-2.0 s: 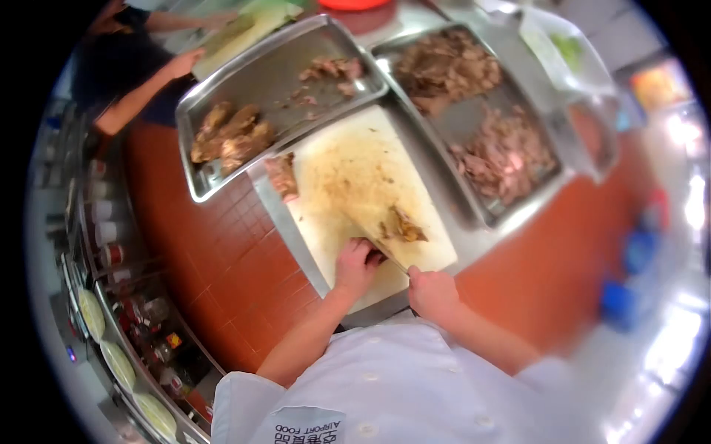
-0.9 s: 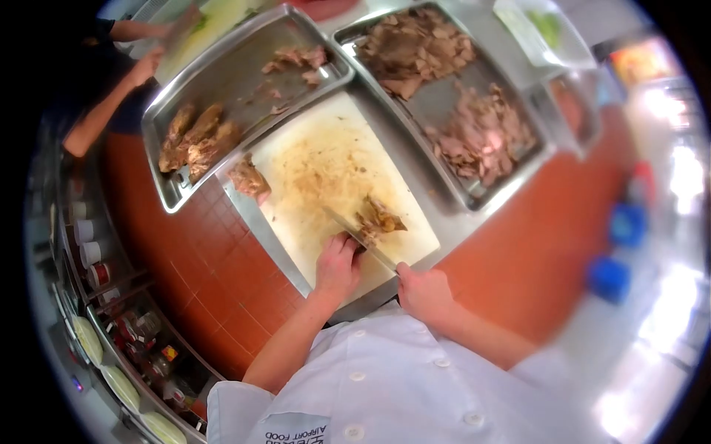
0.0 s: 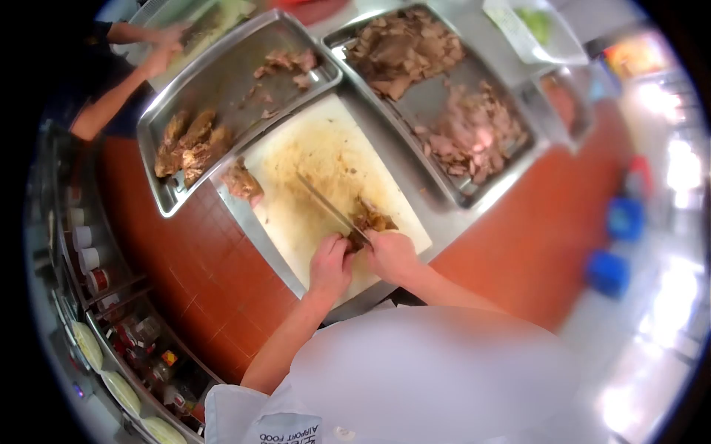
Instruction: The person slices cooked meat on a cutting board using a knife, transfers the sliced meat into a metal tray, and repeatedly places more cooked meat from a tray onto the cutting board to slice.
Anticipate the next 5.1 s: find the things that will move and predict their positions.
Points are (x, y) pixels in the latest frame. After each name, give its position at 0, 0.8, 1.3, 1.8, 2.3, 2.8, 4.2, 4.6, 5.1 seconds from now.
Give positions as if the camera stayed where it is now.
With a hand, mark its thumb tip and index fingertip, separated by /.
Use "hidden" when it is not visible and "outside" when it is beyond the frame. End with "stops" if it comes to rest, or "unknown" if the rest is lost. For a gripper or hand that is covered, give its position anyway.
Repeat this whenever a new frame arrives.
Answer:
steel cleaver: (336, 211) (348, 244) (345, 241) (341, 230) (323, 228) (344, 246) (340, 249) (328, 222) (317, 234)
right hand: (369, 249)/(372, 245) (390, 281)/(392, 274) (389, 280)/(392, 275) (379, 269)/(382, 264) (369, 261)/(371, 257) (392, 283)/(394, 278) (390, 286)/(391, 281) (364, 260)/(365, 255) (362, 268)/(364, 264)

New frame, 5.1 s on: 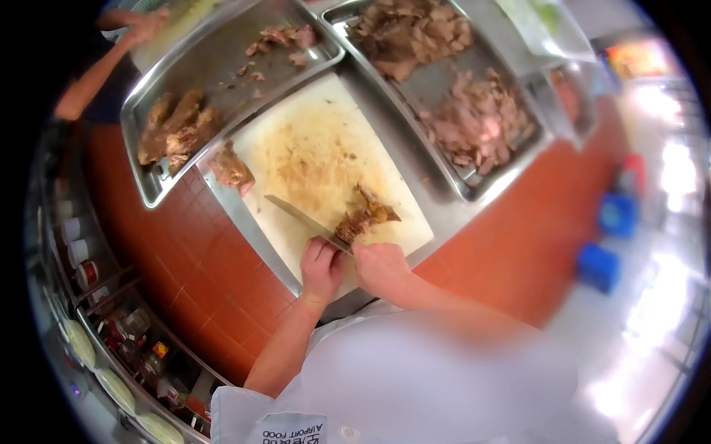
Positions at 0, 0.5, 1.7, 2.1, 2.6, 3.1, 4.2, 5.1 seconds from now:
steel cleaver: (313, 225) (331, 241) (367, 213) (458, 197) (402, 226) (379, 236) (380, 225) (338, 203)
browned meat piece / meat slices: (347, 233) (344, 235) (348, 232) (360, 234) (360, 234) (369, 195) (381, 181) (377, 187)
dark pointed piece of cooked meat: (375, 209) (375, 209) (375, 209) (370, 193) (309, 202) (304, 228) (352, 240) (355, 237)
left hand: (339, 253)/(339, 246) (337, 252)/(338, 248) (347, 248)/(341, 238) (372, 200)/(374, 184) (304, 210)/(297, 200) (307, 239)/(300, 224) (341, 248)/(344, 243) (346, 249)/(350, 240)
right hand: (362, 262)/(364, 258) (381, 280)/(383, 277) (394, 262)/(398, 261) (451, 248)/(448, 246) (414, 276)/(411, 272) (408, 279)/(413, 276) (409, 271)/(417, 273) (376, 244)/(379, 242)

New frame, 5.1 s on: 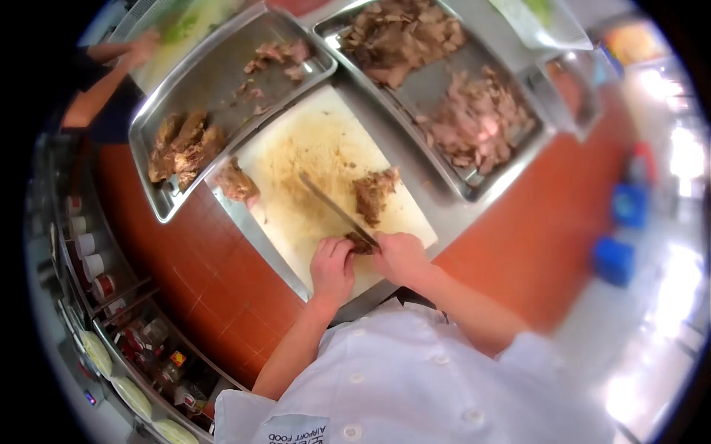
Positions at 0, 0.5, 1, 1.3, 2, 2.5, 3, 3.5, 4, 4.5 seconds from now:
steel cleaver: (340, 211) (349, 240) (341, 223) (353, 247) (343, 221) (349, 246) (342, 221) (357, 252) (339, 239) (349, 251)
dark pointed piece of cooked meat: (358, 243) (355, 243) (359, 243) (356, 247) (356, 244) (355, 248) (352, 246) (351, 249) (347, 251) (346, 253)
right hand: (378, 249)/(381, 247) (397, 280)/(399, 277) (382, 259)/(383, 252) (407, 288)/(407, 281) (384, 257)/(387, 254) (407, 282)/(406, 278) (386, 259)/(389, 255) (409, 286)/(410, 281) (391, 274)/(394, 270) (402, 287)/(403, 280)

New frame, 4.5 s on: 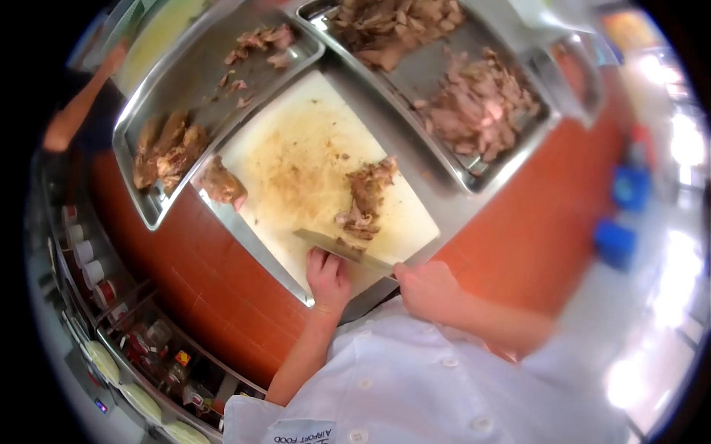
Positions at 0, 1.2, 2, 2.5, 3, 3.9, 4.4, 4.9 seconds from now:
steel cleaver: (345, 251) (316, 229) (313, 238) (339, 256) (305, 231) (302, 234) (334, 256) (311, 236)
right hand: (404, 287)/(404, 279) (364, 260)/(364, 252) (372, 279)/(372, 271) (396, 293)/(397, 288) (362, 268)/(363, 261) (362, 269)/(363, 262) (392, 290)/(393, 285) (361, 266)/(361, 258)

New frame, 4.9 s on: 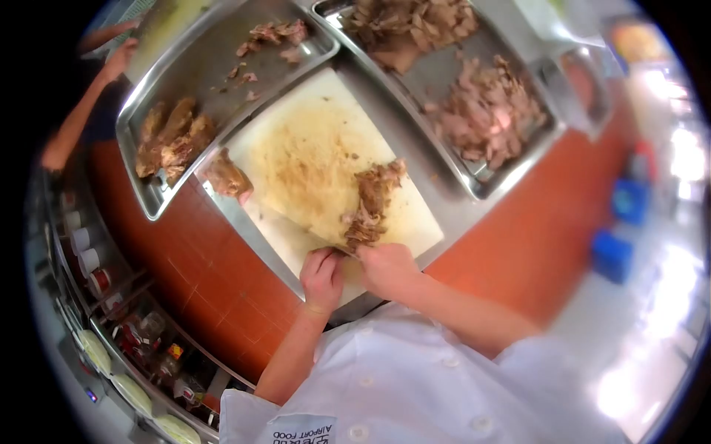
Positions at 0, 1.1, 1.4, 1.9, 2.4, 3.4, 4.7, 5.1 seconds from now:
steel cleaver: (317, 234) (396, 208) (426, 195) (404, 206) (375, 215) (533, 177) (391, 194) (338, 218)
browned meat piece / meat slices: (373, 203) (373, 203) (376, 205) (362, 205) (366, 216) (489, 108) hidden hidden
pinkish-brown chunk of cooked meat: (227, 175) (227, 175) (227, 175) (227, 175) (227, 175) (227, 175) (332, 225) (328, 233)
left hand: (336, 261)/(339, 256) (351, 250)/(332, 228) (370, 249)/(350, 205) (376, 236)/(342, 177) (375, 223)/(362, 198) (442, 133)/(438, 120) (347, 240)/(318, 220) (335, 239)/(317, 215)
right hand: (365, 267)/(366, 258) (414, 266)/(418, 266) (435, 245)/(445, 244) (424, 260)/(424, 258) (378, 275)/(381, 279) (511, 218)/(507, 222) (408, 251)/(418, 254) (378, 267)/(387, 269)

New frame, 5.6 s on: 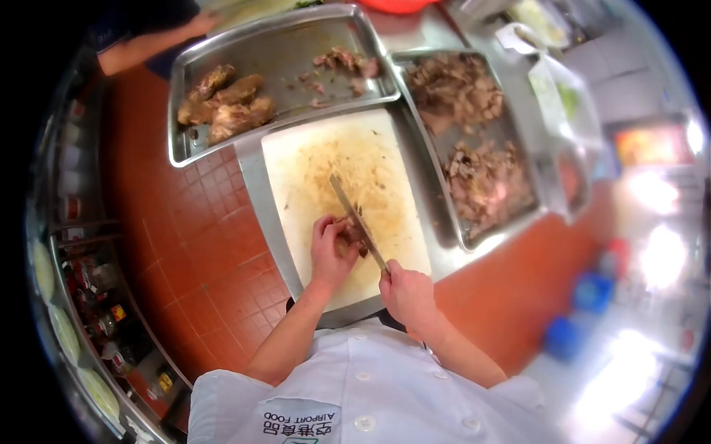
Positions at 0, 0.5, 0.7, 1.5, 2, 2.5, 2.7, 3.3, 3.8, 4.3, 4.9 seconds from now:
steel cleaver: (360, 225) (353, 212) (359, 220) (349, 212) (347, 209) (388, 243) (420, 239) (408, 259) (371, 253) (349, 226) (373, 258)
pinkish-brown chunk of cooked meat: (350, 236) (348, 232) (349, 233) (346, 234) (345, 225) (343, 237) (355, 237) (354, 251) (368, 259) stops
pink cut piece of meat: hidden hidden hidden hidden (358, 211) (388, 196) (419, 190) stops
left hand: (353, 244)/(343, 225) (351, 239)/(342, 223) (350, 238)/(342, 223) (348, 237)/(341, 224) (343, 231)/(337, 216) (339, 246)/(342, 222) (364, 247)/(355, 218) (347, 239)/(342, 220) (364, 268)/(370, 251) (360, 267)/(368, 256) (364, 266)/(373, 252)
right hand: (384, 275)/(391, 277) (376, 261)/(384, 263) (383, 269)/(390, 270) (371, 259)/(377, 259) (371, 252)/(375, 253) (408, 287)/(411, 289) (423, 284)/(423, 284) (420, 302)/(424, 302) (402, 299)/(405, 297) (381, 271)/(383, 268) (405, 304)/(405, 299)

